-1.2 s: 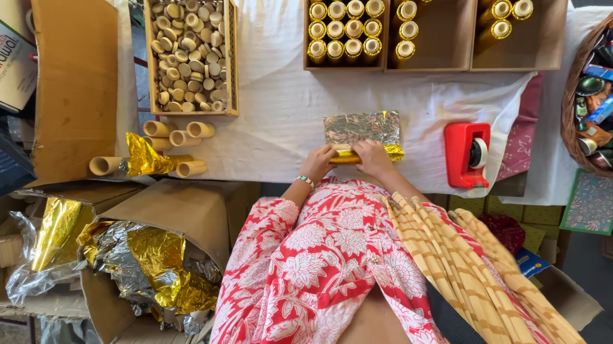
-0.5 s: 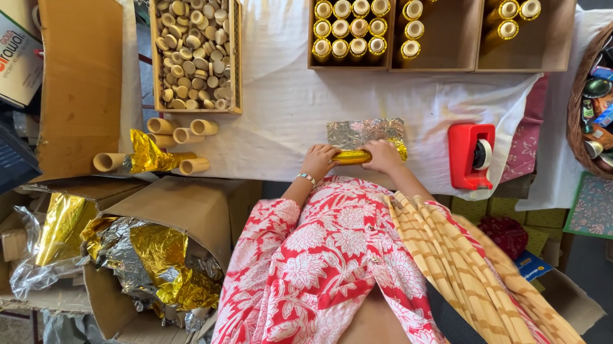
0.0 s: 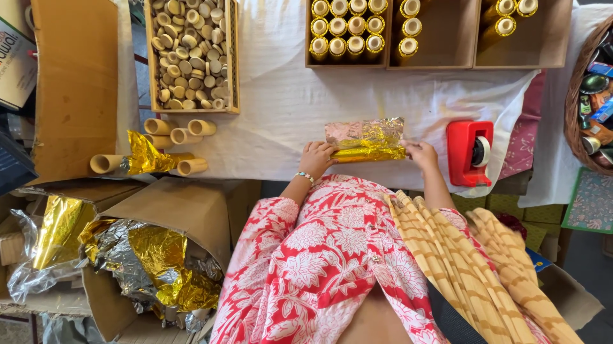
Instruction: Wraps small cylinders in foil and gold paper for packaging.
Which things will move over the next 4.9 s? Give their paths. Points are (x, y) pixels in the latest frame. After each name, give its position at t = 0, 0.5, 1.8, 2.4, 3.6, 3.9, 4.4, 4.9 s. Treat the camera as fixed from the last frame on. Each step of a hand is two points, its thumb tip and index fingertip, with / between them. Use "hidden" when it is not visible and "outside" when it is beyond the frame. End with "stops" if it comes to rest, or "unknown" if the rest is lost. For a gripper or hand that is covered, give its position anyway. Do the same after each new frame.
left hand: (337, 161)/(337, 148) (337, 160)/(337, 147) (336, 162)/(334, 144) (336, 168)/(338, 151) (334, 155)/(337, 145) (331, 162)/(334, 152) (336, 157)/(341, 149) (336, 137)/(339, 139)
right hand: (397, 145)/(406, 146) (403, 146)/(407, 144) (352, 159)/(346, 143) (349, 170)/(349, 153) (356, 154)/(350, 140) (352, 161)/(349, 148) (352, 162)/(349, 143) (352, 144)/(352, 136)

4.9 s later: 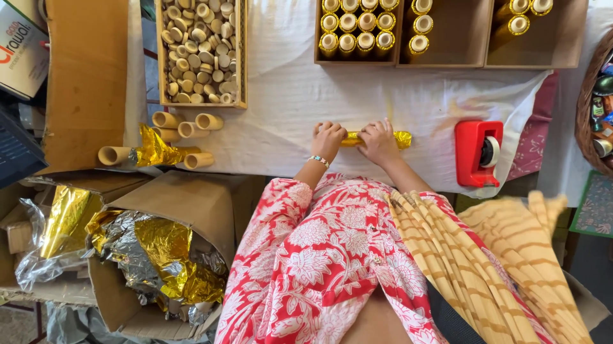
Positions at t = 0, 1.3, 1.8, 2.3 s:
left hand: (341, 136)/(345, 137) (344, 146)/(348, 134) (346, 143)/(352, 133) (350, 140)/(356, 132)
right hand: (357, 143)/(358, 135) (368, 149)/(370, 135) (402, 165)/(407, 160) (406, 167)/(410, 163)

